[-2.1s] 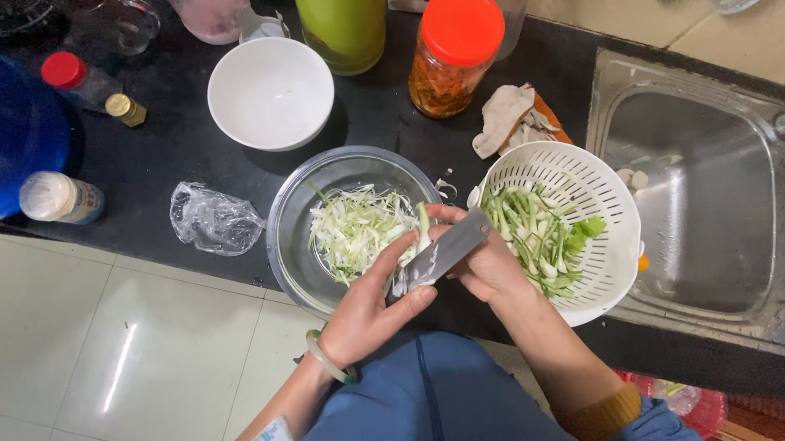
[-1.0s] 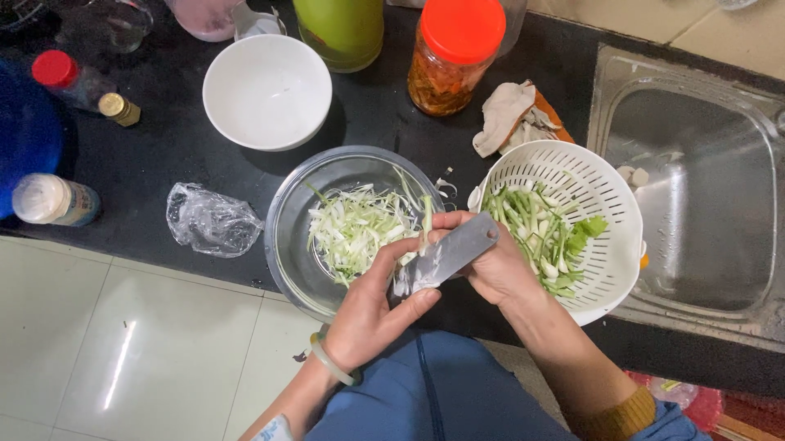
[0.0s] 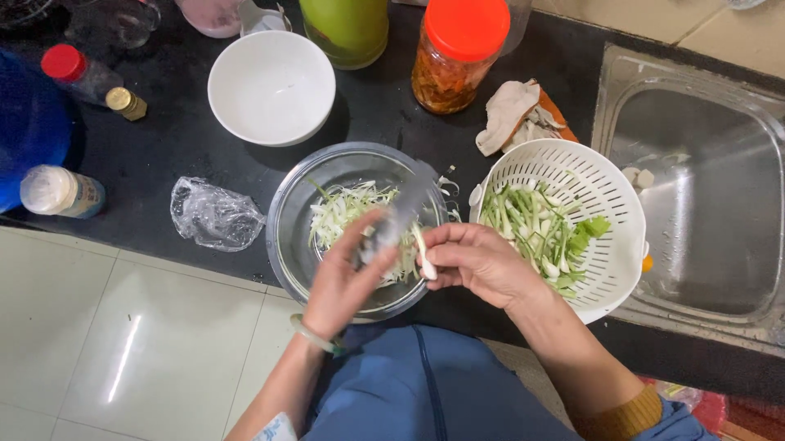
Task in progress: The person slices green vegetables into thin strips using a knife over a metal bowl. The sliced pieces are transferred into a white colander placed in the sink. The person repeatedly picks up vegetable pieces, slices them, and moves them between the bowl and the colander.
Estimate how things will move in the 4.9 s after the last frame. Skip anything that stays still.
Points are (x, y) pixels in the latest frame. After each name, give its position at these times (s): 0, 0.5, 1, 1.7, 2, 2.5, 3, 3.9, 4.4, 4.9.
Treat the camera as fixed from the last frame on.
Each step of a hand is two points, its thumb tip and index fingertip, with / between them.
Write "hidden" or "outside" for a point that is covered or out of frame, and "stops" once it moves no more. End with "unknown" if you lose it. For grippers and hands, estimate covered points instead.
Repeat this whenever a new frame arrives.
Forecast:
knife with wooden handle: (380, 239) (411, 266) (411, 255) (415, 263) (418, 262) (404, 251) (338, 252) (418, 284) (403, 283) (407, 268)
green onion stalk: (422, 251) (429, 212) (423, 219) (435, 206) (433, 210) (423, 253) hidden hidden hidden hidden
green onion stalk: hidden hidden hidden hidden hidden hidden hidden (491, 245) (461, 252) (428, 227)
left hand: (399, 255)/(388, 212) (430, 283)/(420, 223) (422, 271)/(411, 214) (416, 265)/(406, 220) (418, 269)/(409, 221) (411, 272)/(406, 223) (347, 237)/(328, 204) (429, 278)/(449, 234) (401, 284)/(432, 249) (418, 286)/(420, 235)
right hand: (428, 254)/(421, 244) (430, 220)/(434, 207) (423, 236)/(424, 226) (435, 220)/(439, 211) (434, 226)/(439, 216) (427, 253)/(423, 244) (394, 269)/(387, 233) (491, 254)/(479, 243) (460, 254)/(449, 246) (453, 240)/(445, 210)

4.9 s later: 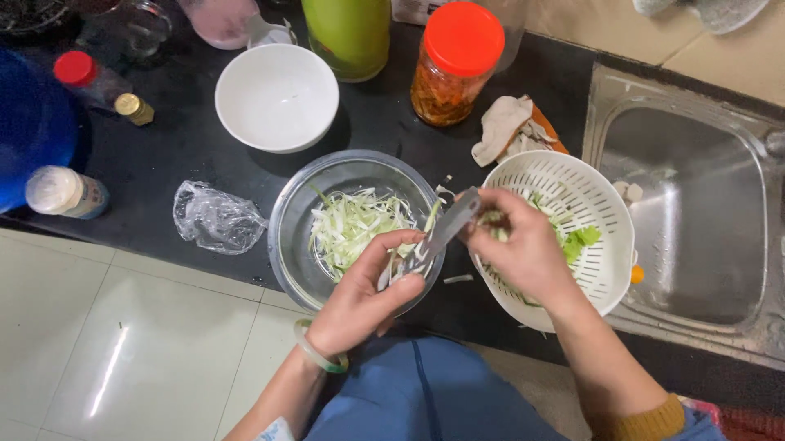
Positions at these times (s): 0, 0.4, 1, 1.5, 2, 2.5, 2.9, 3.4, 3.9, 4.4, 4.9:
knife with wooden handle: (410, 263) (418, 263) (418, 258) (390, 239) (409, 261) (398, 259) (400, 257) (394, 257) (407, 263) stops
green onion stalk: (429, 224) (422, 224) (430, 220) (424, 248) (426, 220) (423, 220) (420, 206) (410, 210) (413, 209) (421, 209) (417, 214)
left hand: (420, 280)/(422, 232) (432, 282)/(416, 220) (433, 281)/(422, 223) (407, 256)/(399, 209) (423, 279)/(416, 224) (407, 267)/(410, 219) (408, 268)/(410, 221) (407, 275)/(402, 220) (416, 281)/(412, 226) (417, 280)/(414, 228) (417, 277)/(409, 234)
right hand: (454, 237)/(446, 208) (434, 261)/(433, 236) (431, 232)/(431, 221) (430, 260)/(427, 257) (433, 232)/(428, 229) (426, 231)/(418, 222) (429, 226)/(422, 218) (417, 224)/(414, 220) (419, 223)/(422, 215) (421, 220)/(424, 224) (416, 234)/(416, 236)

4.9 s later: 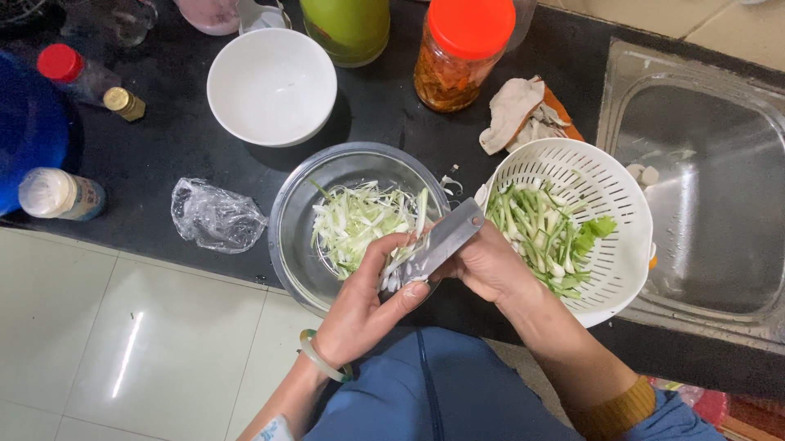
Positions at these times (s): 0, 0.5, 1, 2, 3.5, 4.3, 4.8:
knife with wooden handle: (413, 266) (353, 236) (418, 277) (348, 248) (450, 274) (402, 245) (425, 274)
green onion stalk: (421, 214) (437, 236) (437, 218) (455, 242) hidden hidden hidden
green onion stalk: hidden hidden hidden hidden (467, 228) (437, 276) (439, 232)
left hand: (421, 286)/(413, 239) (380, 250)/(360, 221) (426, 298)/(422, 236) (362, 262)/(350, 225) (459, 300)/(460, 239) (414, 270)/(405, 222) (439, 295)/(432, 236)
right hand: (420, 236)/(420, 238) (436, 251)/(434, 255) (434, 229)/(445, 233) (447, 261)/(451, 252) (466, 238)/(451, 222) (442, 286)/(422, 277) (437, 242)/(429, 235)

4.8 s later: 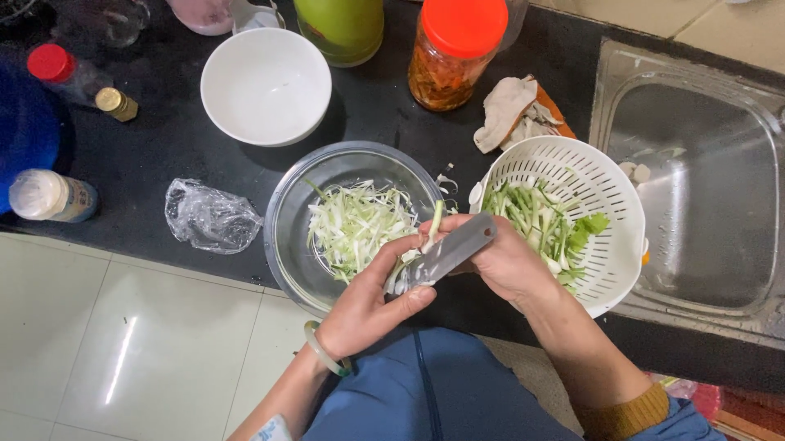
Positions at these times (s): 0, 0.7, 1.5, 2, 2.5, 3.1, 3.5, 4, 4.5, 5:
knife with wooden handle: (420, 269) (412, 268) (390, 283) (365, 261) (386, 255) (357, 279) (378, 260) (391, 261) (393, 255) (401, 264)
green onion stalk: (433, 228) (433, 222) (417, 234) (383, 227) (403, 226) (375, 244) (396, 215) (401, 214) (409, 259) (413, 221)
left hand: (434, 290)/(426, 232) (419, 284)/(416, 230) (412, 259)/(422, 220) (380, 248)/(394, 204) (395, 249)/(409, 209) (367, 259)/(388, 226) (391, 267)/(381, 212) (408, 278)/(394, 226) (402, 269)/(382, 240) (416, 282)/(405, 232)
right hand: (431, 238)/(423, 231) (434, 233)/(421, 225) (428, 233)/(421, 233) (742, 221)/(740, 191) (665, 179)/(679, 163) (382, 260)/(374, 247) (401, 236)/(396, 226) (412, 225)/(407, 219) (415, 265)/(408, 265) (425, 226)/(420, 228)

